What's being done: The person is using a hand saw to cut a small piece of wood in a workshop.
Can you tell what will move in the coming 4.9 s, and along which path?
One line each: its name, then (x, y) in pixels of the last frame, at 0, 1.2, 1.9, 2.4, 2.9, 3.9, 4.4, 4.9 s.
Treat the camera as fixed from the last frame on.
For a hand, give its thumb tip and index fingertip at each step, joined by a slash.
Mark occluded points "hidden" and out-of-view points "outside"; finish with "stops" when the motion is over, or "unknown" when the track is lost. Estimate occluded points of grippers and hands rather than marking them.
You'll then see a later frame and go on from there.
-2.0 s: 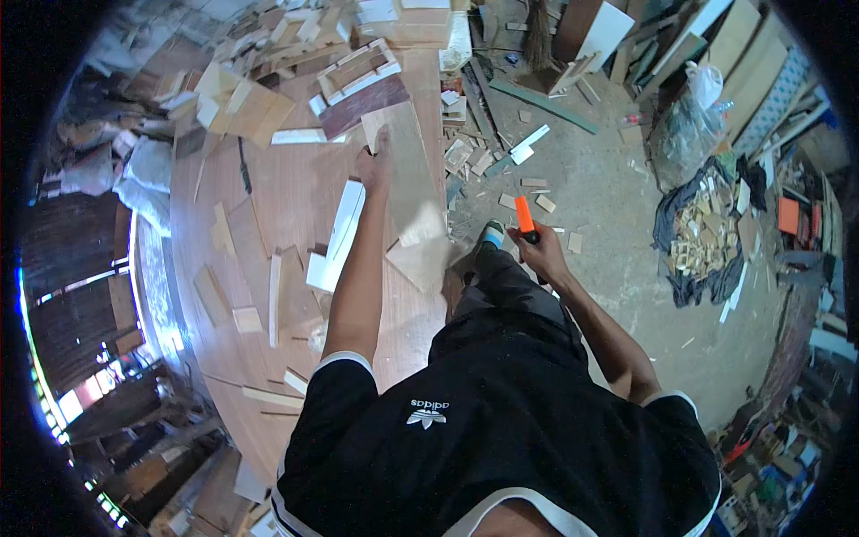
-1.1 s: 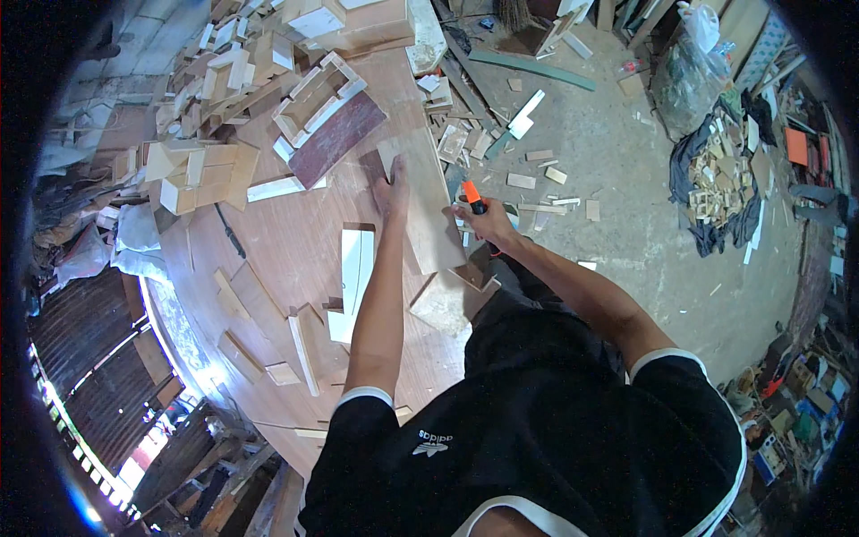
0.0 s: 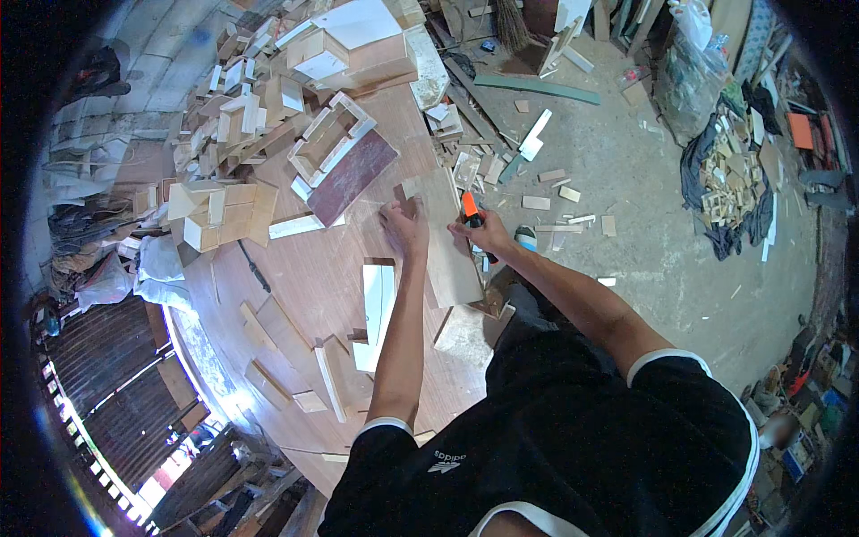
hand saw with orange and black handle: (470, 208) (477, 206) (484, 204) (483, 218) (472, 236) (462, 231) (453, 212) (454, 210)
left hand: (419, 199)/(397, 201) (443, 179)/(430, 165) stops
right hand: (450, 227)/(458, 228) (456, 222)/(462, 224) (467, 218)/(479, 214) (479, 258)/(481, 243) (462, 281)/(465, 267) (448, 270)/(455, 262) (444, 254)/(451, 249) (444, 247)/(450, 239)

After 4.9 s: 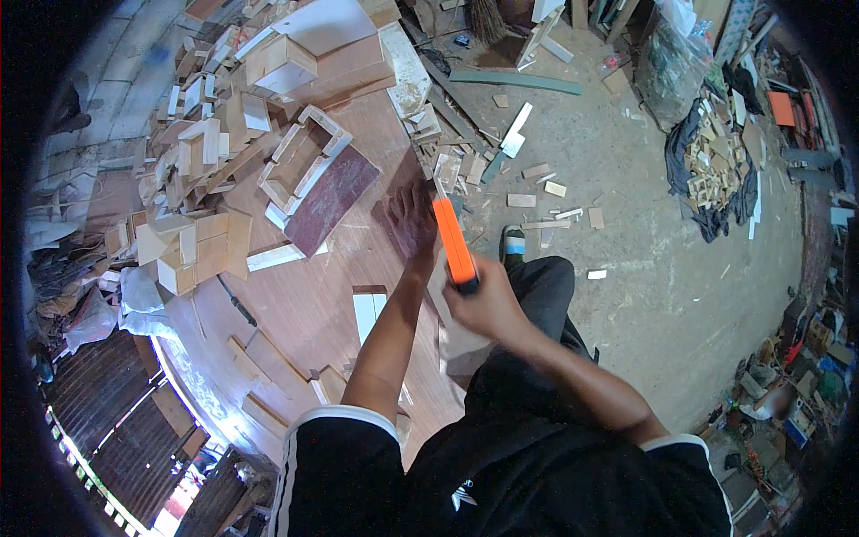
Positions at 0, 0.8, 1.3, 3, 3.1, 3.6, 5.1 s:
hand saw with orange and black handle: (454, 242) (447, 232) (469, 258) (409, 171) (409, 170) (436, 170) (426, 175)
right hand: (446, 284)/(453, 276) (438, 286)/(441, 269) (449, 286)/(454, 287) (368, 136)/(376, 143) (375, 143)/(383, 148) (399, 139)/(405, 142) (395, 148)/(403, 154)

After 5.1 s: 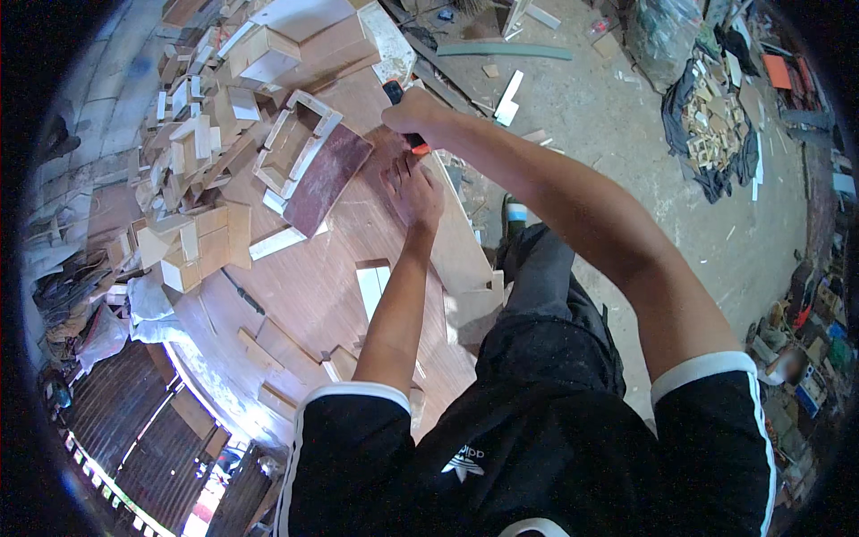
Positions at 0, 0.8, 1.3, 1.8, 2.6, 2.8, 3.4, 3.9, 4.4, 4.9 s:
hand saw with orange and black handle: (417, 144) (423, 149) (428, 142) (425, 138) (426, 147) (416, 140) (420, 142) (427, 144) (432, 154) (436, 137)

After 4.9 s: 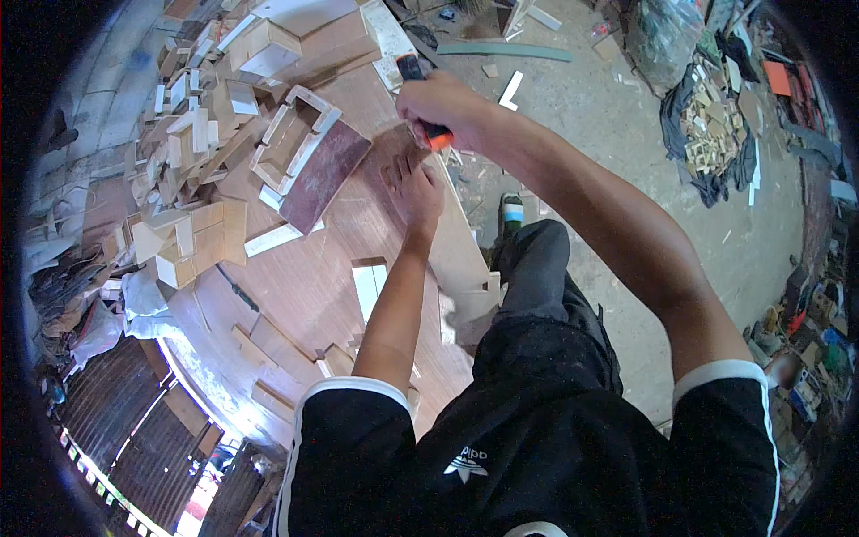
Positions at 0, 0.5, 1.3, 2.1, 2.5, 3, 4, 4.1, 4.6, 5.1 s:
hand saw with orange and black handle: (436, 136) (431, 149) (427, 134) (408, 130) (434, 139) (425, 131) (429, 148) (427, 143) (427, 148) (427, 161)
right hand: (398, 113)/(405, 117) (404, 124)/(410, 131) (398, 106)/(399, 114) (372, 105)/(378, 108) (394, 115)/(399, 114) (390, 104)/(394, 108) (398, 120)/(404, 124) (400, 118)/(406, 122) (395, 124)/(402, 130) (404, 131)/(411, 134)

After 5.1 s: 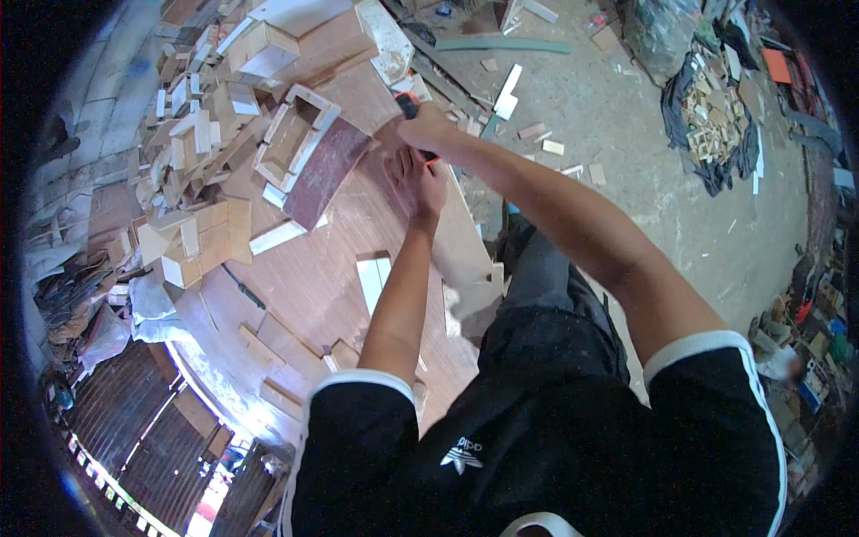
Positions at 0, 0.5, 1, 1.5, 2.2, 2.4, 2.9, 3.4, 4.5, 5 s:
hand saw with orange and black handle: (427, 153) (444, 124) (424, 133) (426, 142) (430, 144) (432, 145) (427, 135) (428, 145) (429, 144) (435, 139)
long plywood board: (454, 222) (454, 222) (454, 221) (454, 222) (455, 221) (454, 219) (456, 220) (456, 218) (447, 218) (436, 216)
left hand: (429, 159)/(415, 143) (426, 159)/(413, 142) (425, 159)/(415, 145) (429, 159)/(412, 142) (429, 158)/(413, 142) (431, 158)/(414, 143) (428, 160)/(418, 145) (428, 161)/(414, 141) (462, 184)/(400, 173) (480, 225)/(418, 216)
right hand: (403, 125)/(410, 128) (395, 100)/(405, 102) (385, 104)/(392, 111) (394, 116)/(397, 121) (400, 120)/(408, 126) (396, 115)/(403, 117) (396, 110)/(401, 115) (397, 121)/(407, 122) (400, 129)/(409, 129) (404, 129)/(408, 126)

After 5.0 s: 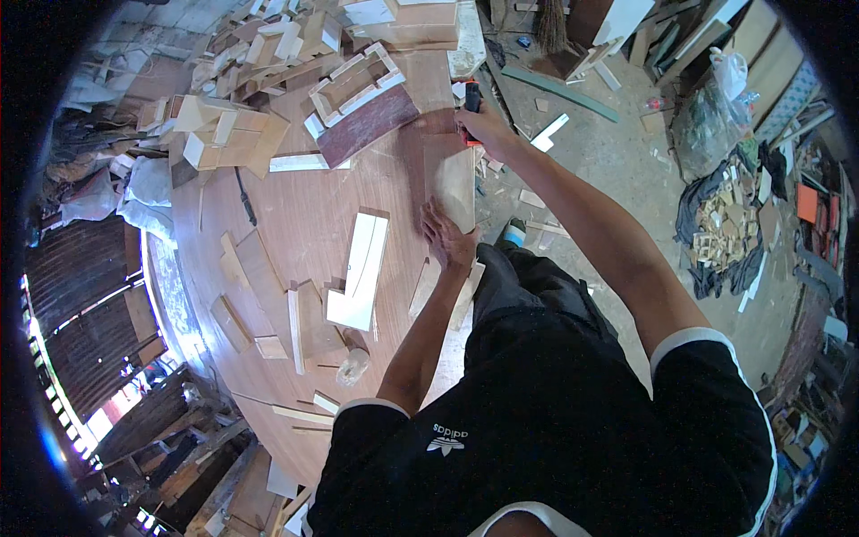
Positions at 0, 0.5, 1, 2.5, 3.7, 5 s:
hand saw with orange and black handle: (472, 134) (476, 134) (472, 133) (464, 142) (478, 203) (477, 234)
long plywood board: (450, 188) (445, 189) (454, 207) (454, 207) hidden hidden
small plywood piece with raised edge: (444, 291) (444, 291) (447, 286) (439, 174) hidden hidden
left hand: (478, 228)/(429, 197) (480, 228)/(432, 192) (467, 296)/(414, 267) (454, 179)/(457, 151) unknown
right hand: (451, 115)/(455, 115) (455, 115)/(459, 115) (452, 114)/(455, 117) (444, 120)/(450, 120) (468, 232)/(469, 209) (456, 251)/(458, 227)

